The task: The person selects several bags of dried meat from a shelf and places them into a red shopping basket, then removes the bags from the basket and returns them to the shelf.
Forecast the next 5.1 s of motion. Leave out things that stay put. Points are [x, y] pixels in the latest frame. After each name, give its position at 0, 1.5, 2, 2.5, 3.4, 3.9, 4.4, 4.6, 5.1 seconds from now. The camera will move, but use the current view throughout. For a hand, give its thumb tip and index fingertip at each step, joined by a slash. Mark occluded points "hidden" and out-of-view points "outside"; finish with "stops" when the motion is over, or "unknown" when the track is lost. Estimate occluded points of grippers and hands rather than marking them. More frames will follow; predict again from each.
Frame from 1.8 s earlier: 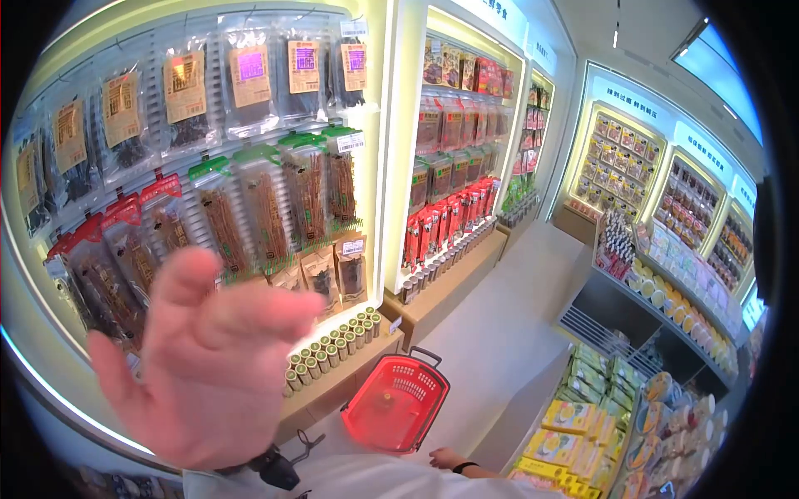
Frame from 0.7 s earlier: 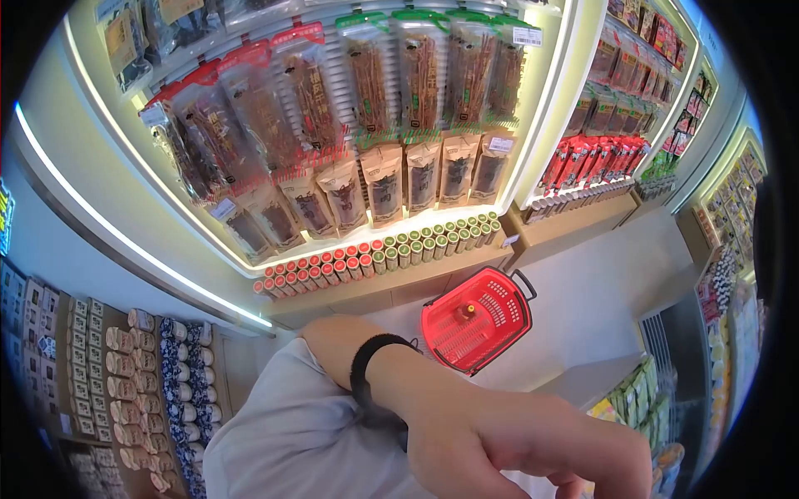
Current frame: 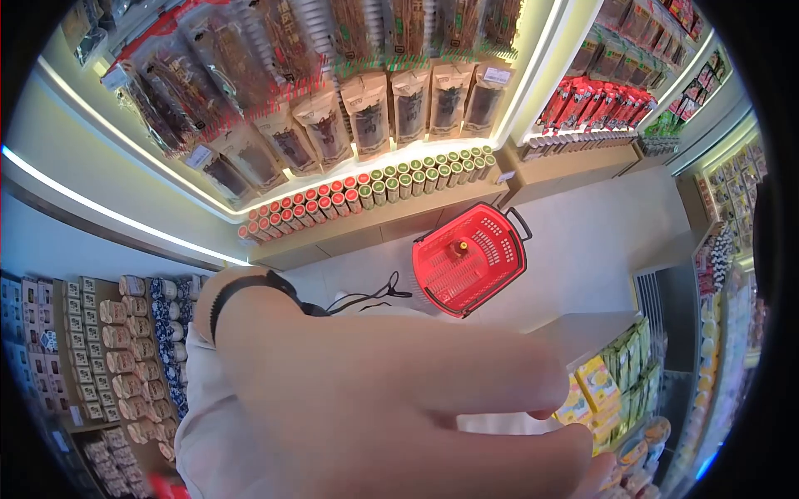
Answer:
kraft paper bag of dried meat: [367, 114] [369, 114] [377, 131] [463, 139] [553, 207] [571, 224] [591, 223] [600, 227] [607, 223]
left hand: [504, 487]/[552, 496] [356, 109]/[356, 114] [365, 126]/[367, 127] [441, 156]/[432, 154] [498, 237]/[499, 233] [519, 238]/[520, 241] [524, 223]/[529, 227] [520, 238]/[525, 238] [509, 242]/[512, 245]
right hand: [480, 347]/[478, 348] [464, 311]/[465, 314] [459, 256]/[458, 260] [431, 187]/[445, 164] [579, 214]/[564, 199] [601, 230]/[589, 212] [621, 237]/[613, 216] [628, 243]/[619, 220] [630, 247]/[622, 222]

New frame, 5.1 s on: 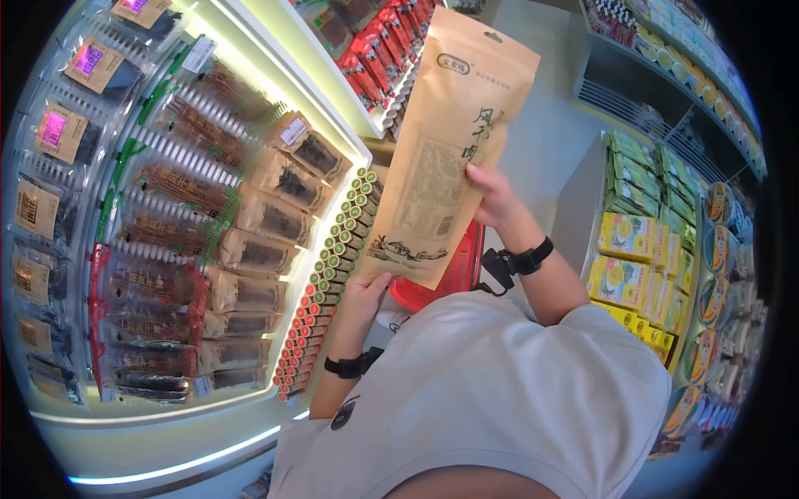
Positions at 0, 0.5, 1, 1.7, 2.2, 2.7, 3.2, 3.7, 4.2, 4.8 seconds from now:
kraft paper bag of dried meat: [447, 156] [355, 186] [273, 251] [277, 257] [286, 242] [283, 255] [284, 260] [288, 265] [278, 211] [317, 211]
left hand: [387, 275]/[395, 270] [357, 287]/[352, 253] [320, 300]/[316, 284] [317, 292]/[311, 278] [320, 276]/[314, 261] [320, 286]/[314, 273] [323, 292]/[319, 279] [321, 292]/[314, 279] [306, 283]/[308, 271] [247, 257]/[239, 265]
right hand: [469, 165]/[439, 154] [370, 214]/[347, 201] [273, 442]/[240, 450] [288, 451]/[273, 467] [258, 410]/[266, 410] [273, 426]/[305, 420] [290, 429]/[327, 412] [256, 414]/[279, 422] [287, 200]/[287, 192] [321, 217]/[324, 201]

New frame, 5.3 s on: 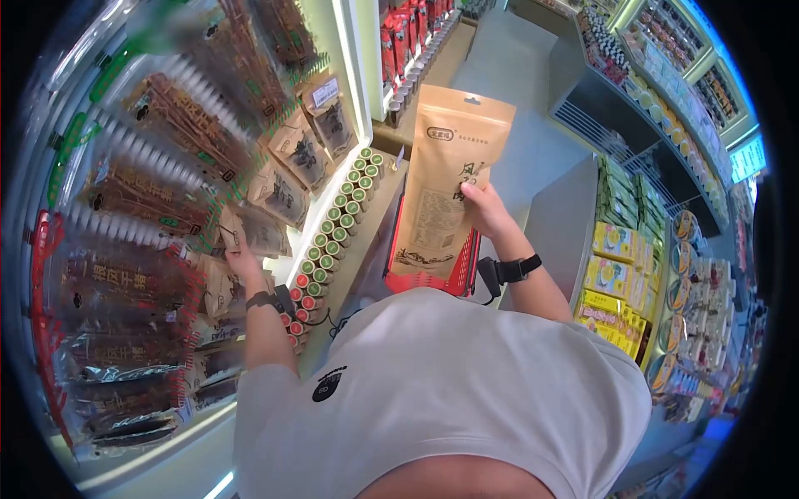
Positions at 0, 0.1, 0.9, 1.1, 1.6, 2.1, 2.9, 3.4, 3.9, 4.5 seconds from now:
kraft paper bag of dried meat: [446, 185] [451, 188] [442, 194] [429, 169] [541, 127] [539, 120] [438, 166] [434, 168] [444, 180] [437, 236]
kraft paper bag of dried meat: [253, 232] [258, 234] [395, 180] [545, 154] [584, 196] [587, 193] [505, 190] [503, 197] [534, 196] [572, 193]
left hand: [239, 236]/[236, 239] [242, 238]/[243, 242] [386, 218]/[382, 228] [507, 194]/[502, 202] [587, 200]/[585, 197] [585, 195]/[579, 189] [450, 212]/[454, 205] [427, 214]/[431, 209] [441, 222]/[443, 214] [435, 245]/[436, 244]
right hand: [464, 184]/[449, 172] [468, 187]/[455, 175] [451, 199]/[443, 192] [467, 199]/[460, 185] [533, 205]/[526, 186] [539, 201]/[529, 181] [509, 168]/[482, 161] [508, 182]/[484, 177] [528, 181]/[506, 177] [567, 194]/[553, 188]

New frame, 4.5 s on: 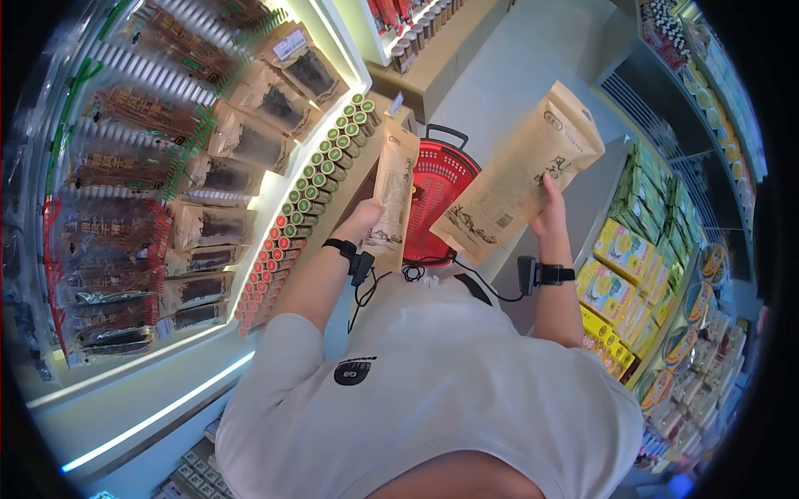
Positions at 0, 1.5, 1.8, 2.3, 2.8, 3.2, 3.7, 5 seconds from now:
kraft paper bag of dried meat: [392, 197] [432, 213] [439, 222] [439, 208] stops
kraft paper bag of dried meat: [518, 177] [433, 228] [443, 243] [449, 240] [415, 231] [388, 230] [371, 221] [412, 198]
kraft paper bag of dried meat: [225, 176] [225, 176] [225, 176] [225, 176] [225, 176] [223, 178] [224, 179] [285, 199]
left hand: [386, 207]/[392, 205] [417, 214]/[410, 211] [427, 216]/[428, 217] [432, 219]/[425, 219] [265, 180]/[248, 180] [225, 179]/[207, 197] [227, 179]/[227, 186] [298, 206]/[293, 208]
right hand: [544, 175]/[530, 164] [439, 231]/[439, 230] [449, 245]/[447, 248] [457, 244]/[454, 245] [425, 234]/[423, 229] [396, 232]/[399, 225] [372, 229]/[372, 225] [410, 206]/[410, 204]

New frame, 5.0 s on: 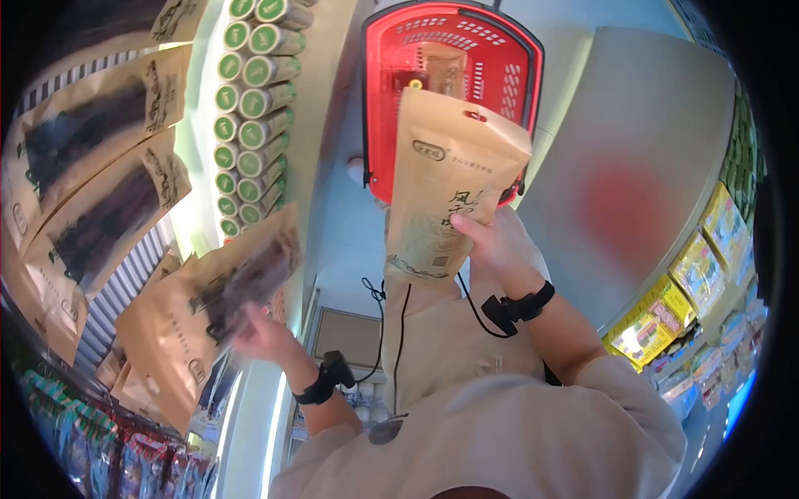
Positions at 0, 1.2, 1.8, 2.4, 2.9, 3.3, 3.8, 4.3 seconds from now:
kraft paper bag of dried meat: [447, 187] [524, 171] [528, 164] [442, 256] [408, 160] [402, 152] [414, 139] [400, 145]
kraft paper bag of dried meat: [218, 306] [501, 131] [483, 175] [325, 198] [394, 152] [388, 154] [400, 137] [383, 153]
left hand: [245, 303]/[239, 304] [535, 233]/[531, 169] [494, 211]/[469, 188] [413, 154]/[420, 151] [398, 156]/[407, 149] [408, 189]/[411, 192] [398, 166]/[392, 162] [177, 245]/[158, 248]
right hand: [453, 218]/[444, 195] [537, 175]/[510, 166] [571, 177]/[548, 163] [493, 231]/[500, 191] [423, 178]/[427, 146] [417, 179]/[418, 146] [419, 187]/[427, 156] [436, 187]/[441, 164]

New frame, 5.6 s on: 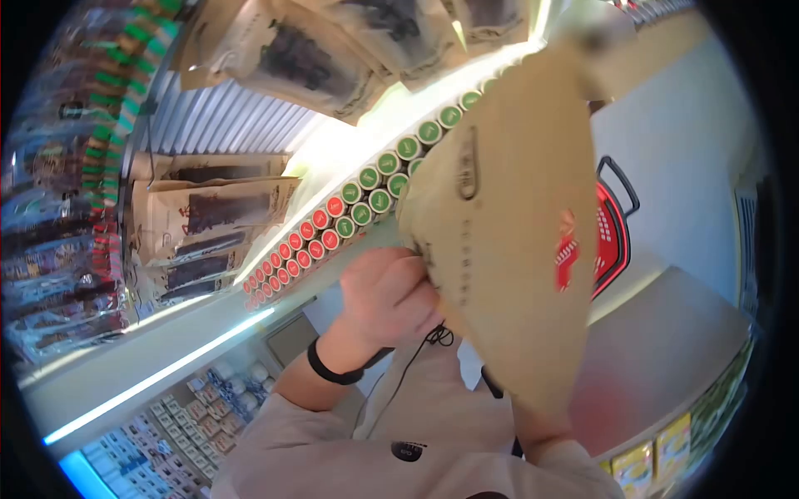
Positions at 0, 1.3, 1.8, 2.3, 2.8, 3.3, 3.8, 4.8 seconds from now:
kraft paper bag of dried meat: [506, 225] [540, 313] [501, 263] [496, 267] [495, 263] [495, 263] [495, 263] hidden
kraft paper bag of dried meat: [300, 62] [300, 62] [300, 62] [300, 62] [295, 62] [292, 118] [308, 172] [569, 367]
left hand: [444, 289]/[436, 280] [564, 295]/[565, 293] [506, 284]/[506, 270] [257, 166]/[239, 148] [257, 74]/[252, 76] [213, 125]/[223, 112] [262, 211]/[271, 204] [546, 421]/[570, 404]
right hand: [501, 287]/[497, 268] [577, 307]/[569, 284] [500, 262]/[501, 262] [515, 268]/[512, 265] [498, 287]/[498, 286] [495, 305]/[496, 306] [481, 299]/[490, 284] [603, 385]/[614, 347]

